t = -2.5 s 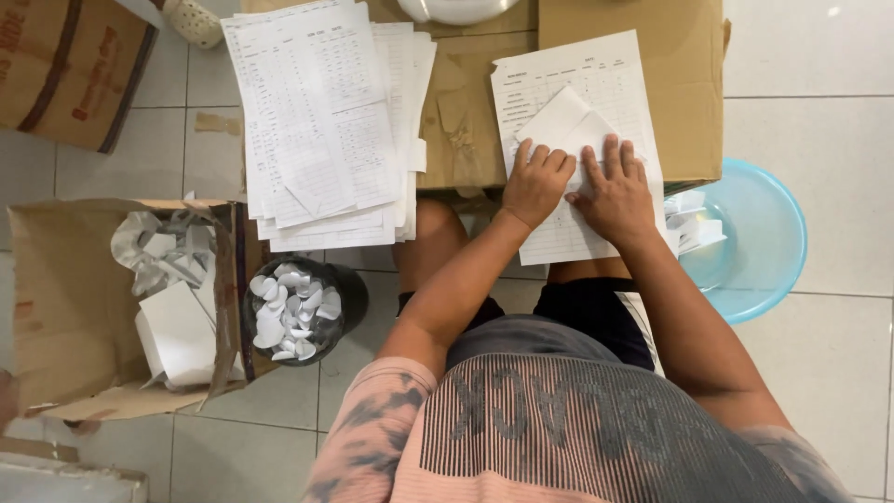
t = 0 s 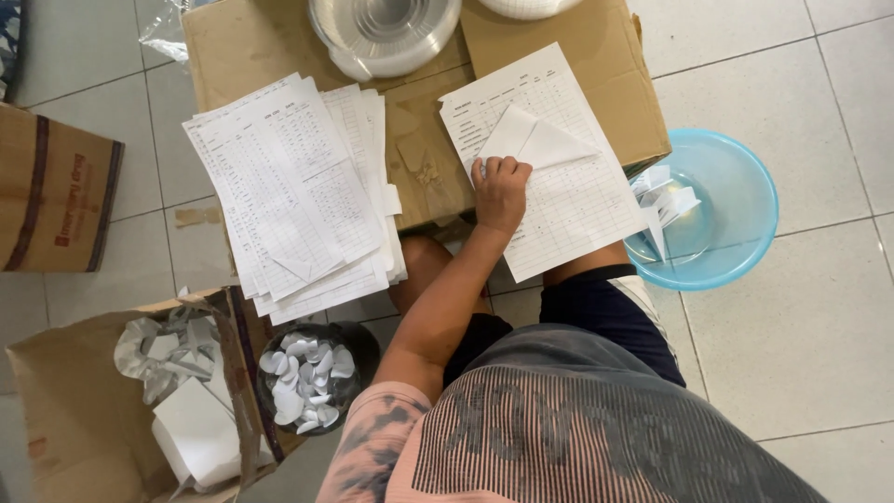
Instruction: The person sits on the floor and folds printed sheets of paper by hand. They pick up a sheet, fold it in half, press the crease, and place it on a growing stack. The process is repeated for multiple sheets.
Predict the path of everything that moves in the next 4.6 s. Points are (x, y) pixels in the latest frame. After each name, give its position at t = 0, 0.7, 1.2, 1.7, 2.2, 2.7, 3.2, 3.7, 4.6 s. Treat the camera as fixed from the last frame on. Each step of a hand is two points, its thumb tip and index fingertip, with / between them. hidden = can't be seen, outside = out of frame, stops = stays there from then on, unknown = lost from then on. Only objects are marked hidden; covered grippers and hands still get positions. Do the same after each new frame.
left hand: (517, 175)/(524, 178) (520, 176)/(524, 178) (520, 176)/(525, 177) (517, 176)/(523, 177) (515, 177)/(523, 176) (517, 176)/(522, 176) (514, 177)/(520, 174) (515, 177)/(518, 178) (553, 169)/(547, 182)
right hand: (788, 195)/(851, 123) (543, 185)/(557, 139) (575, 182)/(588, 142) (537, 197)/(560, 143) (530, 200)/(547, 155) (559, 185)/(575, 146) (556, 169)/(571, 148) (562, 150)/(575, 146) (575, 160)/(578, 165)

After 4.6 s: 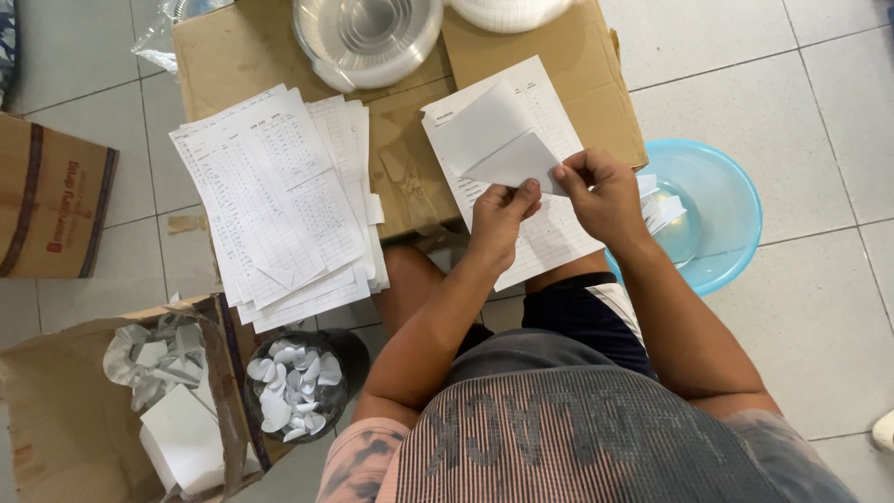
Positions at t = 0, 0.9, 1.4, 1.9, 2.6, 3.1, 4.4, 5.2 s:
folded white paper: (506, 147) (594, 138) (528, 167) (486, 157) (553, 170) (513, 174) (535, 193) (539, 201)
left hand: (537, 177)/(531, 190) (429, 160)/(428, 176) (530, 200)/(525, 215) (500, 193)/(500, 209) (460, 176)/(445, 167) (522, 192)/(522, 196) (517, 198)/(518, 199) (560, 264)/(548, 221)
right hand: (558, 169)/(562, 173) (627, 184)/(626, 196) (563, 223)/(569, 223) (547, 224)/(558, 190) (604, 192)/(586, 178) (550, 174)/(546, 172) (579, 183)/(572, 189) (577, 217)/(566, 222)

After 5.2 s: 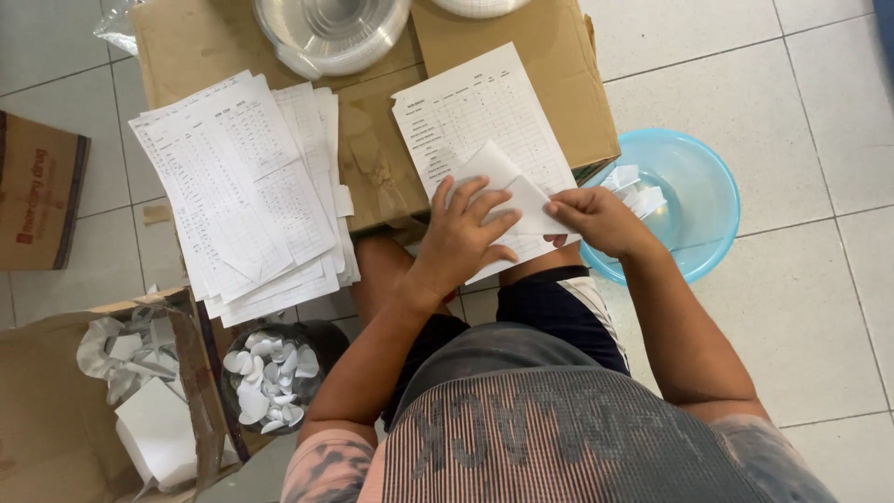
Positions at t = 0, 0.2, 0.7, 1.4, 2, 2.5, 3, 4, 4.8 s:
folded white paper: (506, 193) (490, 230) (469, 196) (496, 200) (479, 143) (479, 154) (472, 152) (475, 133) (449, 150)
left hand: (525, 257)/(514, 213) (536, 234)/(525, 211) (460, 191)/(452, 198) (489, 195)/(479, 199) (504, 208)/(511, 165) (500, 186)/(503, 178) (504, 177)/(502, 171) (515, 160)/(511, 172) (492, 163)/(491, 172)
right hand: (544, 210)/(535, 214) (535, 237)/(524, 230) (589, 199)/(586, 198) (537, 196)/(544, 177) (541, 135)/(539, 139) (534, 153)/(534, 142) (523, 173)/(528, 165) (534, 140)/(540, 126) (516, 180)/(520, 169)

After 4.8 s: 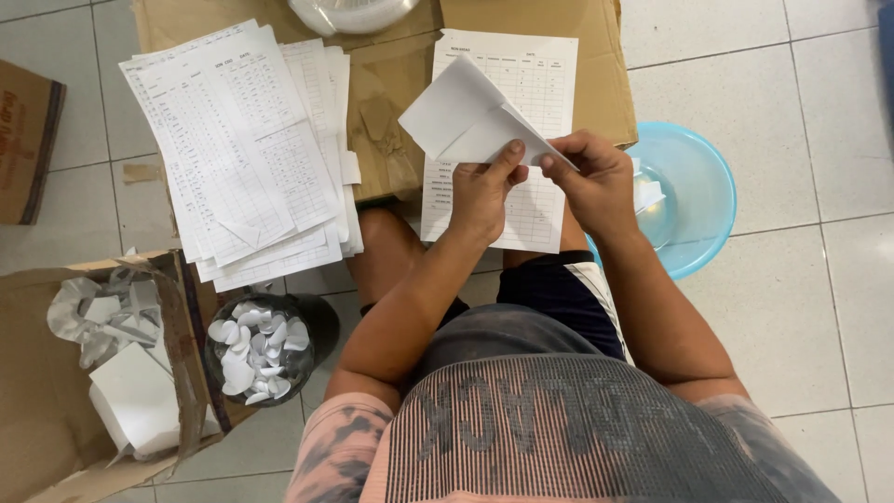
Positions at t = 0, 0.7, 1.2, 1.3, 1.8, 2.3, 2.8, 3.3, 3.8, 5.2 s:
folded white paper: (475, 119) (494, 114) (479, 109) (481, 108) (464, 125) (466, 113) (470, 122) (473, 126) (470, 119) (463, 127)
left hand: (521, 135)/(519, 145) (531, 143)/(530, 149) (536, 145)/(534, 152) (537, 144)/(534, 152) (542, 153)/(530, 155) (528, 142)/(527, 151) (525, 150)/(529, 153) (526, 158)/(529, 160) (524, 154)/(523, 148) (516, 145)/(504, 132)
right hand: (541, 156)/(546, 145) (569, 146)/(567, 146) (559, 153)/(563, 148) (559, 154)/(560, 149) (549, 161)/(542, 172) (563, 162)/(551, 165) (556, 172)/(553, 167) (554, 172)/(552, 171) (541, 163)/(539, 164) (544, 156)/(538, 166)

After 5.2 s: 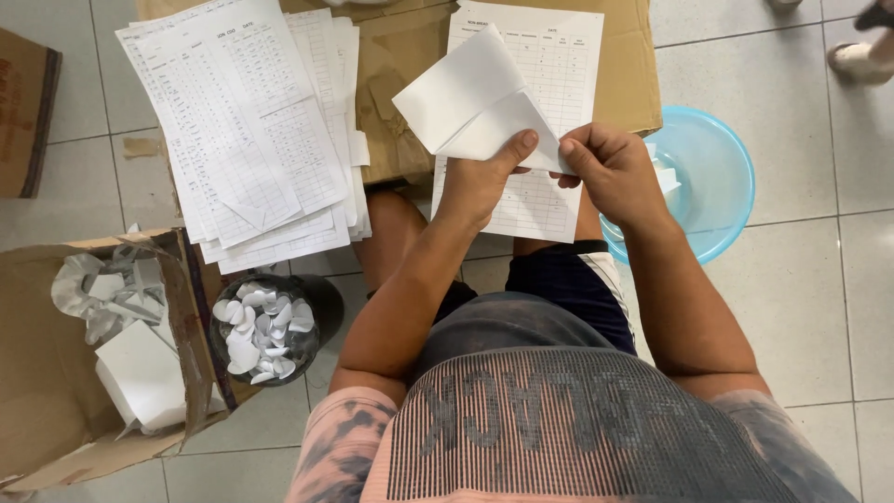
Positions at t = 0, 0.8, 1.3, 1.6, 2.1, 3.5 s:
folded white paper: (478, 108) (524, 89) (546, 74) (510, 91) (508, 100) (505, 104)
left hand: (535, 129)/(521, 114) (490, 116)/(494, 134) (448, 101)/(444, 103) (522, 136)/(531, 131) (512, 141)/(528, 119) (499, 128)/(511, 130)
right hand: (563, 141)/(555, 152) (587, 108)/(582, 121) (603, 96)/(602, 103) (559, 95)/(559, 99) (557, 113)/(547, 109) (549, 131)/(539, 126)

